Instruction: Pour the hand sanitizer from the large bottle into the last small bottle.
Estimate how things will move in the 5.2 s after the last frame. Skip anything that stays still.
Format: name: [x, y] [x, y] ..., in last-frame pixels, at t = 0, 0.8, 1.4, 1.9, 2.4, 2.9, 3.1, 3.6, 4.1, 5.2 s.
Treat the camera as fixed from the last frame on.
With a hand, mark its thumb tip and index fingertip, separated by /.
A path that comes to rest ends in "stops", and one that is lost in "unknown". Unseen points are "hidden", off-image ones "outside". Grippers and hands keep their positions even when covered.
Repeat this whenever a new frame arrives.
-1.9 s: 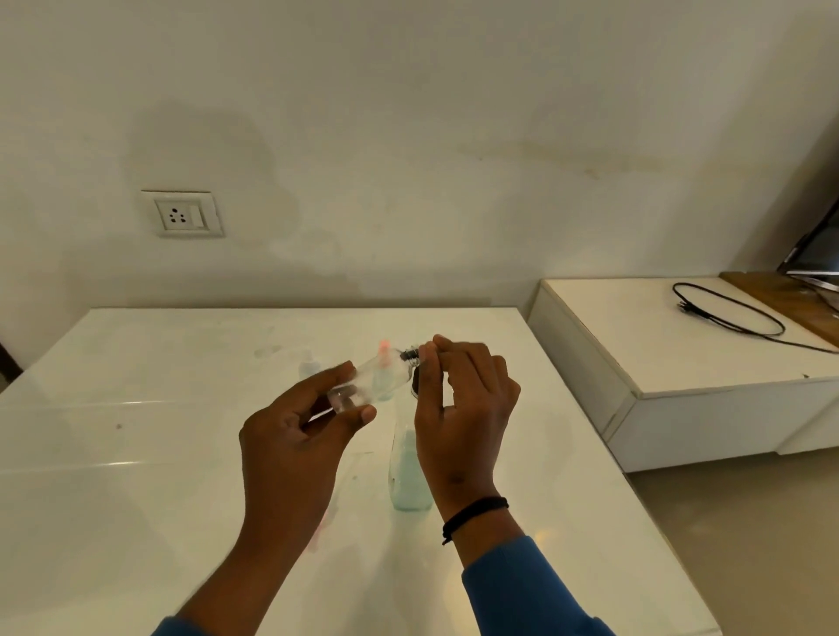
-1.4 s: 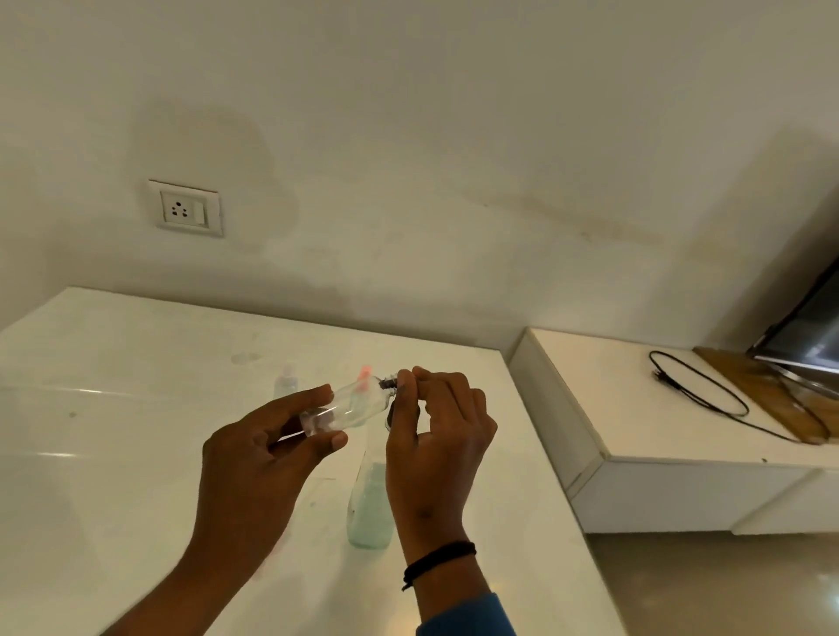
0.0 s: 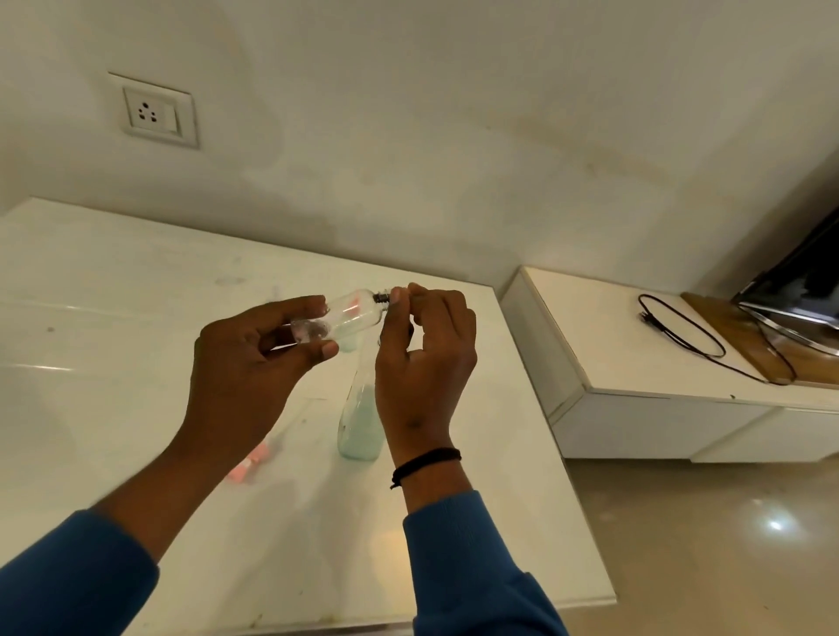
small clear empty bottle: [340, 316] [373, 312] [371, 316] [369, 317] [372, 313] [372, 318] stops
small black bottle brush: [383, 298] [421, 294] [419, 301] [414, 300] stops
left hand: [331, 345]/[319, 302] [362, 338]/[349, 297] [360, 336]/[350, 295] [362, 339]/[351, 300] [364, 338]/[353, 298] [363, 340]/[350, 301] stops
right hand: [408, 296]/[401, 300] [381, 337]/[436, 285] [401, 330]/[438, 296] [433, 306]/[425, 301] [436, 295]/[427, 297] [439, 307]/[430, 299] [437, 301]/[428, 295] [436, 309]/[430, 297] [431, 304]/[424, 297] [434, 302]/[425, 297]

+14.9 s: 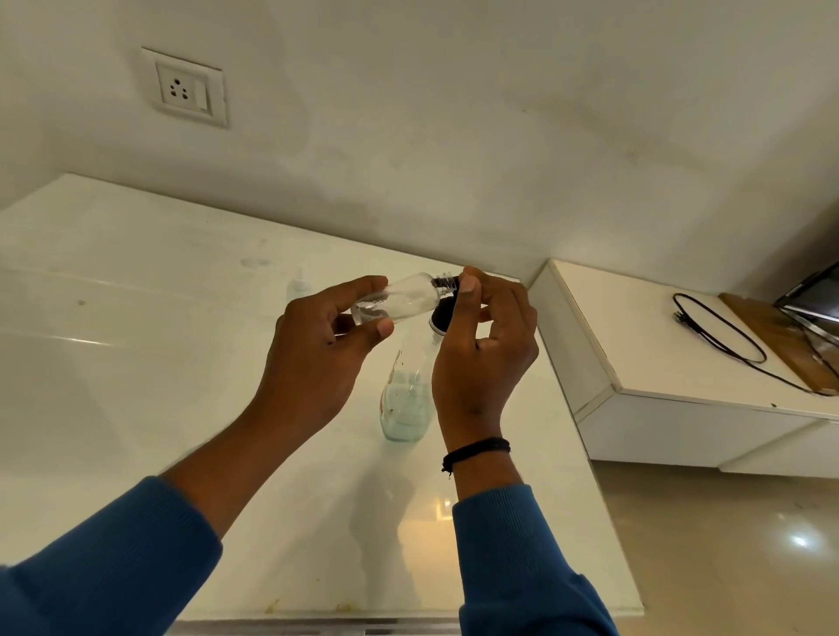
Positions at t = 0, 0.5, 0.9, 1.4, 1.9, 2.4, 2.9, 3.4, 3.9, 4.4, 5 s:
left hand: [387, 319]/[382, 276] [388, 324]/[378, 282] [385, 321]/[375, 284] [374, 316]/[373, 295] [374, 315]/[369, 294] [376, 312]/[371, 290] [379, 313]/[374, 290] [376, 318]/[369, 293] [377, 317]/[370, 295] [376, 310]/[368, 286] [372, 309]/[367, 291]

